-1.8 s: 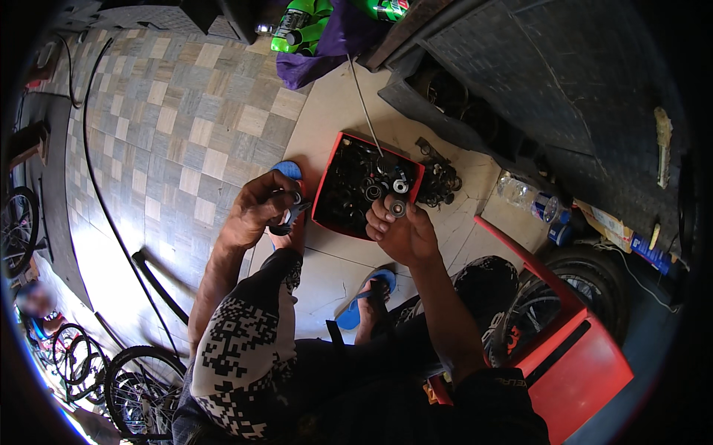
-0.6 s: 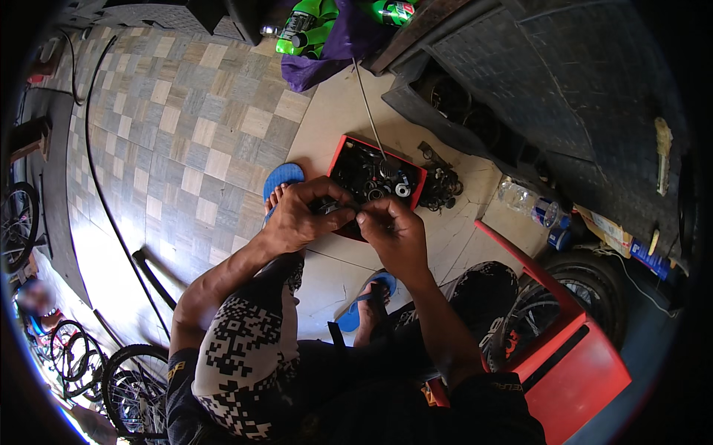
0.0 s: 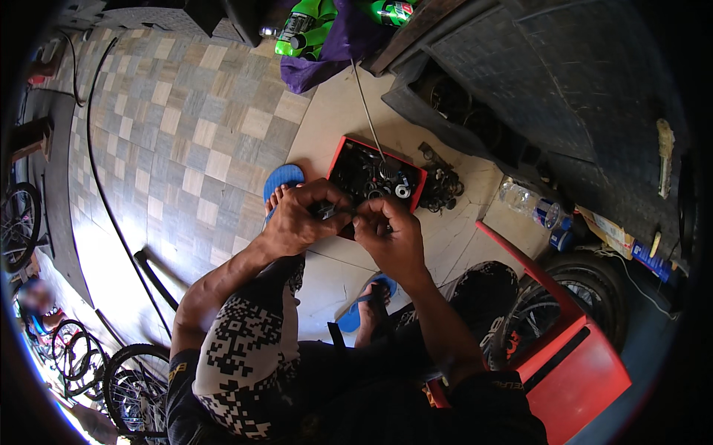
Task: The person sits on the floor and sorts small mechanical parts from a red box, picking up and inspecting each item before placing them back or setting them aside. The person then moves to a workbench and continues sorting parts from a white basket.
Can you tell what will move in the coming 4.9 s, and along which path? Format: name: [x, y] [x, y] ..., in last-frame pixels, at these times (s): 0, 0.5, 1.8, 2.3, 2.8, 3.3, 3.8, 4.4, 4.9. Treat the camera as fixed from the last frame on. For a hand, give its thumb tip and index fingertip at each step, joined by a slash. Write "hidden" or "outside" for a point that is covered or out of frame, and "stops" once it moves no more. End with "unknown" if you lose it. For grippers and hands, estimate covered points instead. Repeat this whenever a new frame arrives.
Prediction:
red parts box: [373, 185] [373, 185] [373, 185] [373, 185] [373, 185] [373, 185] [369, 200] stops
dark metal axle rod: [326, 210] [305, 196] [279, 190] stops
left hand: [345, 223]/[343, 211] [328, 203]/[327, 191] [293, 187]/[296, 181] [294, 193]/[297, 186] stops
right hand: [354, 224]/[363, 212] [360, 217]/[365, 209] [331, 210]/[339, 182] [348, 223]/[359, 196] [332, 226]/[353, 192] [331, 183]/[351, 157] [326, 228]/[348, 194] [328, 216]/[351, 193] [329, 244]/[342, 215]

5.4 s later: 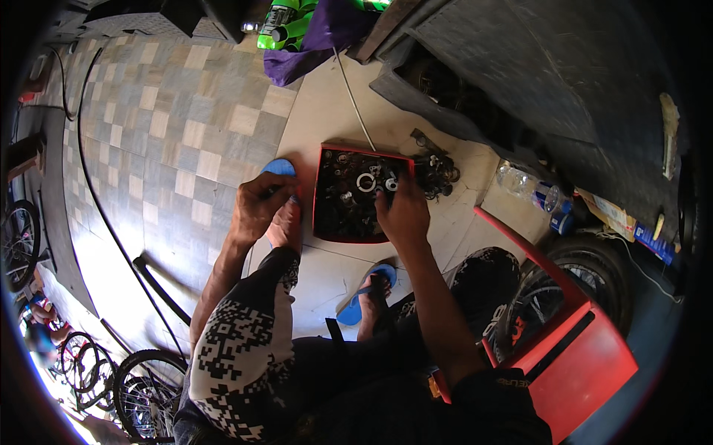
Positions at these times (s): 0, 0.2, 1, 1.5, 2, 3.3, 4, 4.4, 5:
left hand: [288, 191]/[292, 184] [302, 186]/[300, 177] [319, 168]/[309, 162] [316, 166]/[307, 161] [318, 168]/[307, 163] [316, 167]/[306, 163] stops
right hand: [371, 194]/[396, 175] [353, 186]/[376, 162] [341, 192]/[365, 165] [317, 232]/[323, 212] [334, 186]/[369, 163] [311, 221]/[328, 193] [342, 209]/[377, 186] [312, 194]/[346, 159] [353, 225]/[374, 202]

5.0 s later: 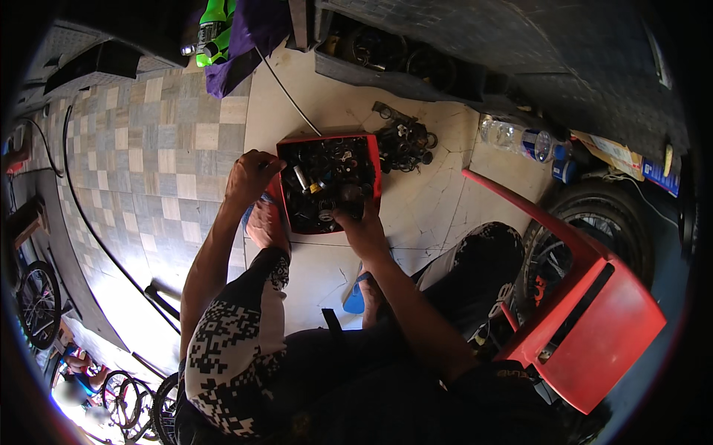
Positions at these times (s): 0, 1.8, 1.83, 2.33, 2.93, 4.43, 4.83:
bunch of metal rings and small parts: [404, 142] [404, 142] [404, 142] [404, 142] [401, 144] [398, 157] [398, 144]
left hand: [283, 165]/[275, 163] [269, 163]/[263, 161] stops
right hand: [333, 212]/[354, 185] [257, 197]/[303, 154] [257, 197]/[302, 154] [290, 207]/[300, 165] [399, 157]/[426, 134] [336, 205]/[339, 175] [377, 157]/[383, 142]

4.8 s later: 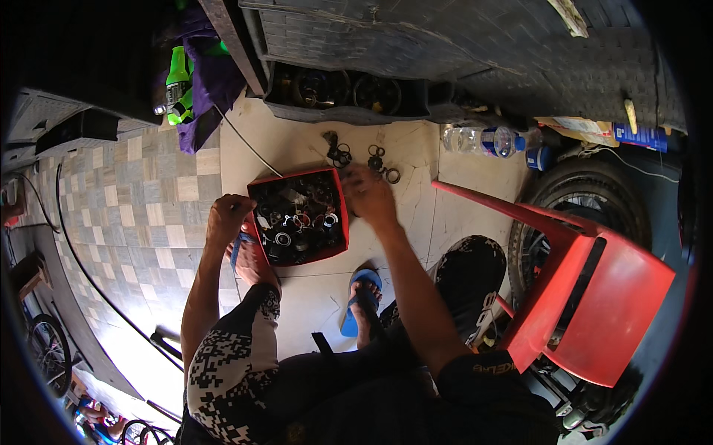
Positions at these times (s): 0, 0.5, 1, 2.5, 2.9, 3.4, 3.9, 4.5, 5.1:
bunch of metal rings and small parts: [363, 169] [364, 183] [364, 183] [365, 184] [352, 173] [352, 173] [346, 164] [351, 170] [358, 176]
right hand: [347, 185]/[351, 170] [382, 153]/[388, 145] [377, 171]/[384, 157] [373, 194]/[377, 184] [311, 223]/[309, 202] [381, 157]/[387, 152] [338, 155]/[351, 153] [354, 174]/[363, 153] [359, 173]/[355, 159]

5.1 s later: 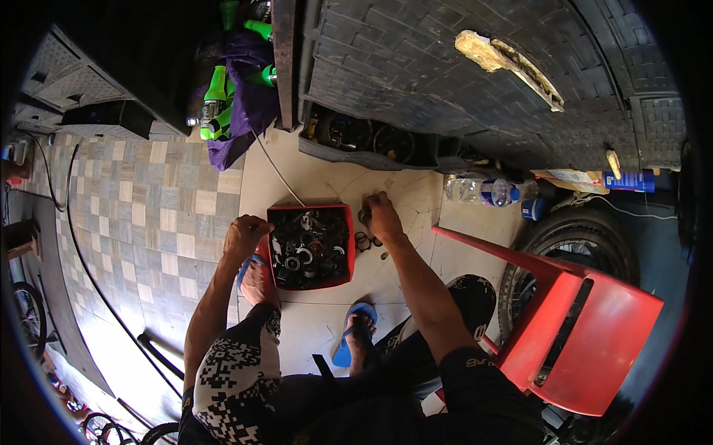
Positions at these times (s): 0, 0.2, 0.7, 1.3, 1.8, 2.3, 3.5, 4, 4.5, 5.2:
bunch of metal rings and small parts: [367, 217] [378, 215] [379, 227] [371, 229] [370, 234] [365, 230] [379, 230] [374, 232] [370, 238] [374, 233]
right hand: [368, 215]/[366, 201] [377, 214]/[380, 202] [342, 255]/[345, 235] [370, 231]/[374, 221] [369, 190]/[372, 182] [360, 219]/[370, 216] [378, 228]/[396, 205] [366, 223]/[377, 214] [368, 243]/[380, 235] [375, 261]/[391, 254]

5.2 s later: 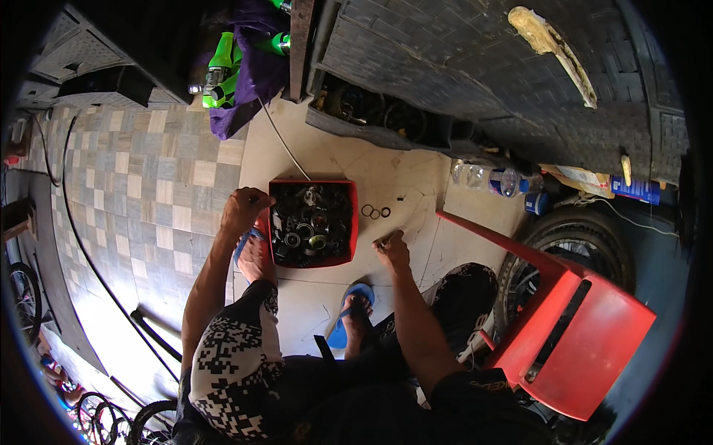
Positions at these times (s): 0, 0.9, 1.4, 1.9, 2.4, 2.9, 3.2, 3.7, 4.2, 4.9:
red parts box: [313, 224] [313, 224] [313, 224] [313, 224] [313, 224] [313, 224] [315, 222] [320, 220] [312, 206] [243, 135]
dark metal axle rod: hidden hidden hidden hidden hidden hidden [227, 225] [231, 227] [224, 236] [157, 243]
left hand: [269, 200]/[265, 200] [272, 199]/[266, 200] [273, 199]/[267, 201] [272, 200]/[266, 201] [272, 200]/[265, 200] [272, 200]/[265, 200] [275, 202]/[266, 206] [283, 228]/[272, 230] [272, 221]/[261, 225] [160, 220]/[176, 229]
right hand: [376, 241]/[393, 236] [384, 215]/[390, 211] [384, 215]/[388, 212] [371, 210]/[380, 200] [365, 214]/[372, 208] [351, 219]/[359, 206] [349, 234]/[352, 220] [352, 242]/[351, 212] [351, 215]/[348, 190] [298, 172]/[289, 149]

